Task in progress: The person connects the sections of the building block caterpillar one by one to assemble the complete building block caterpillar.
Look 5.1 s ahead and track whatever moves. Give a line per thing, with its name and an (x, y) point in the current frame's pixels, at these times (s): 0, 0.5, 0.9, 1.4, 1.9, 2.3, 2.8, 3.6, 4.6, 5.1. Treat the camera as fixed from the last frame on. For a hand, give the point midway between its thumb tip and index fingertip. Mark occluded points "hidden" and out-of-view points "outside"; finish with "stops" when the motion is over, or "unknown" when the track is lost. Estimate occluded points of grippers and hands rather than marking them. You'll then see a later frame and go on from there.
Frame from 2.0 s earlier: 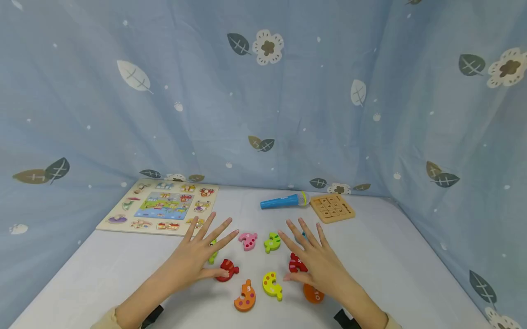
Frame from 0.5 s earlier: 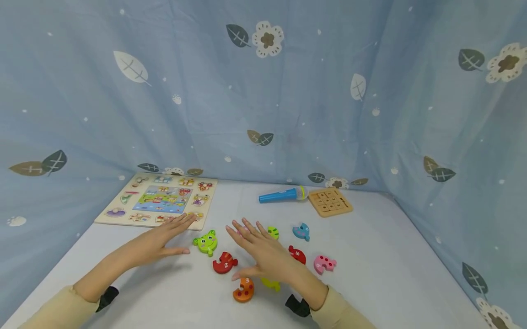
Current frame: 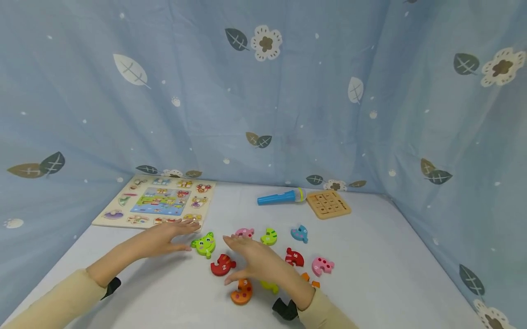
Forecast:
left hand: (192, 241) (203, 242) (203, 244) (202, 246) stops

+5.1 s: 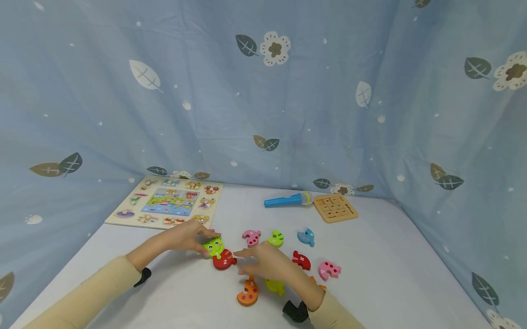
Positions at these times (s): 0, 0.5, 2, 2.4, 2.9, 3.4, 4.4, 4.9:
orange spotted number 3 block: (249, 293) (249, 293) (247, 297) (247, 297) (248, 287) (246, 273) (238, 265) (237, 265)
right hand: (232, 268) (243, 285) (240, 300) (240, 301) (241, 288) (239, 274) (232, 267) (230, 267)

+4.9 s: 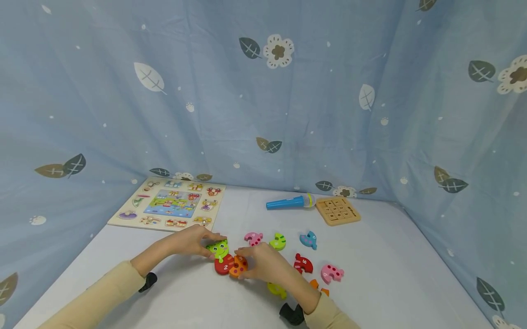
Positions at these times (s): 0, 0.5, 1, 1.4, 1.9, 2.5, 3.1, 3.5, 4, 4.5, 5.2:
pink spotted block: (254, 239) (254, 239) (254, 239) (254, 239) (254, 239) (254, 239) (254, 239) (254, 239) (253, 240) (254, 240) (250, 248)
right hand: (233, 269) (233, 270) (232, 271) (232, 273) (231, 275) (238, 271) (250, 256) (252, 245) (248, 246) (249, 247) (244, 255)

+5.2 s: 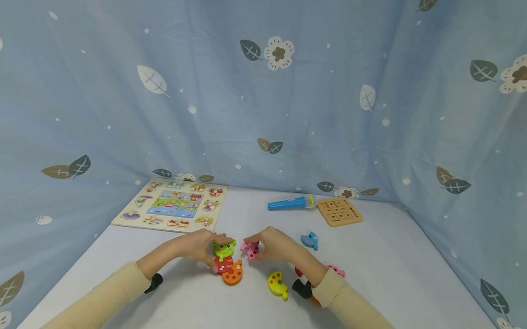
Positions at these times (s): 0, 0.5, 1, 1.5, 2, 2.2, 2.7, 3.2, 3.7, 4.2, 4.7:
pink spotted block: (250, 249) (246, 256) (243, 260) (244, 261) stops
right hand: (245, 255) (240, 262) (237, 265) (237, 267) (237, 269) (237, 269) (238, 267) (248, 265) (260, 262) (280, 253) (287, 247)

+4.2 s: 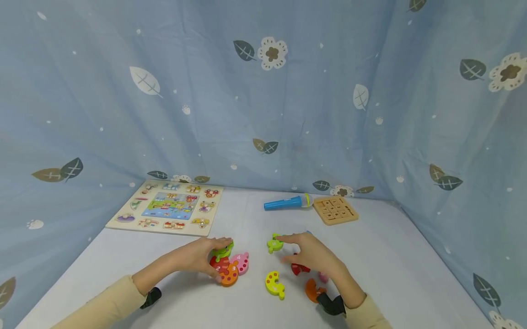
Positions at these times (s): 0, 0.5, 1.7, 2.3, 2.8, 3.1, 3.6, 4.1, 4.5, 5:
green striped block: (275, 243) (275, 243) (275, 242) (275, 243) (272, 247) (268, 253) (261, 257) (256, 260) stops
right hand: (277, 252) (284, 246) (271, 246) (272, 245) (269, 250) (264, 256) (257, 261) (252, 262) stops

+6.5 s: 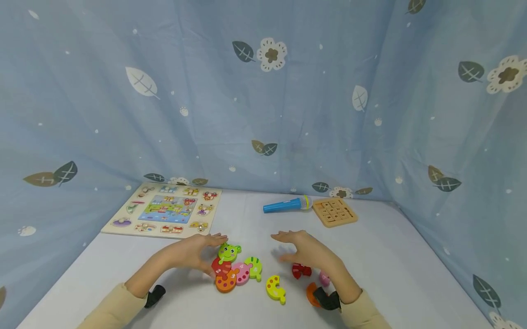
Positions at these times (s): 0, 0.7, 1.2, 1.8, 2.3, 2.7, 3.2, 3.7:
blue caterpillar block: (308, 240) (308, 240) (306, 239) (305, 238) (304, 238) (298, 242) (285, 255) (272, 264)
right hand: (274, 252) (302, 241) (306, 245) (303, 245) (302, 243) (293, 245) (279, 257) (266, 267)

